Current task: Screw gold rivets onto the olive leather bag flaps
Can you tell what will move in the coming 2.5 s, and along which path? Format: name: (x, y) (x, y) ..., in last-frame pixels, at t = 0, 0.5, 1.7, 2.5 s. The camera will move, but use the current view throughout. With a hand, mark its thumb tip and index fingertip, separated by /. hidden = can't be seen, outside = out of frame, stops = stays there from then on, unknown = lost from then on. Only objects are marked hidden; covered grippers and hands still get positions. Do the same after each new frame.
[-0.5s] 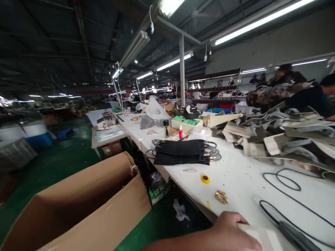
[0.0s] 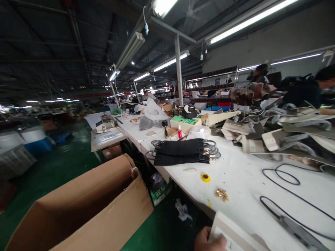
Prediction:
olive leather bag flap with beige backing: (236, 237) outside outside (232, 247)
left hand: (227, 240)/(219, 236) outside/(259, 230) (230, 216)/(235, 219) (225, 204)/(229, 204)

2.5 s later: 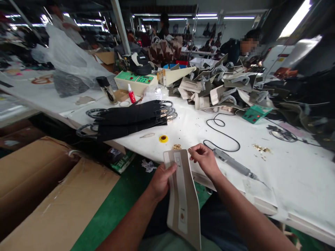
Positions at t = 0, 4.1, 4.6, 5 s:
olive leather bag flap with beige backing: (183, 195) (218, 174) (218, 183) (218, 186)
left hand: (178, 164)/(182, 161) (225, 179)/(213, 170) (220, 172)/(218, 163) (216, 168)/(220, 165)

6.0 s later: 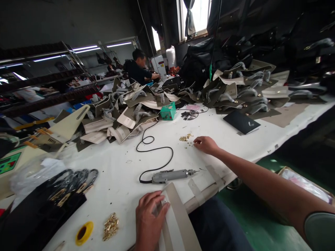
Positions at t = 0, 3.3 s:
olive leather bag flap with beige backing: (175, 224) (174, 212)
right hand: (196, 144)/(195, 144) (202, 137)/(201, 138)

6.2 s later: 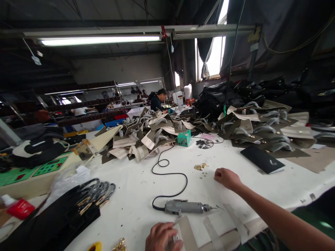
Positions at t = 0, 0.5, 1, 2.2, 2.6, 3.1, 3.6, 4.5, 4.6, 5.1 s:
grey electric screwdriver: (187, 207) (187, 207) (187, 207) (187, 207) (187, 207) (187, 207) (187, 207) (186, 193) (183, 197) (180, 202)
olive leather bag flap with beige backing: hidden hidden (183, 241) outside outside outside outside outside outside outside
right hand: (217, 178)/(217, 179) (218, 179)/(216, 180) (216, 174)/(217, 178) (182, 237)/(180, 241) (182, 237)/(181, 237) (180, 236)/(180, 233) (180, 222)/(181, 222) (174, 201)/(181, 206) (169, 208)/(177, 214) (166, 215)/(174, 221)

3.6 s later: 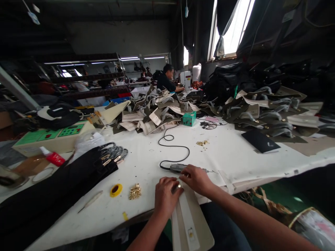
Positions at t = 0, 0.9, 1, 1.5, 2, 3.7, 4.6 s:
grey electric screwdriver: (183, 169) (190, 155) (187, 158) (184, 162) (180, 165) hidden (211, 167)
olive leather bag flap with beige backing: (189, 220) (193, 222) (193, 223) (194, 225) (193, 223) (182, 188) (199, 211)
left hand: (180, 190)/(180, 185) (184, 191)/(182, 186) (184, 191)/(182, 186) (184, 191)/(181, 186) (183, 191)/(181, 185) (186, 197)/(178, 185) (190, 207)/(193, 199)
right hand: (182, 176)/(182, 177) (180, 159)/(184, 164) (175, 164)/(181, 169) (173, 169)/(178, 174) (171, 177)/(177, 180) unknown

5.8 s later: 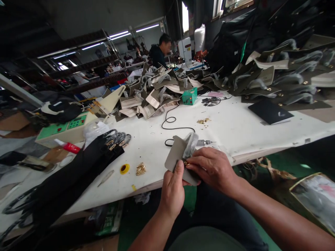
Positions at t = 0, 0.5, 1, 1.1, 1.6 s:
olive leather bag flap with beige backing: (183, 159) (180, 156) (193, 158) (193, 160) (182, 158)
left hand: (182, 162)/(187, 167) (178, 163)/(189, 158) (180, 180)/(185, 158) (160, 170)/(179, 151) (182, 155)/(184, 148)
right hand: (188, 166)/(187, 163) (188, 172)/(186, 166) (204, 156)/(198, 156) (203, 165)/(196, 166) (201, 153)/(199, 144)

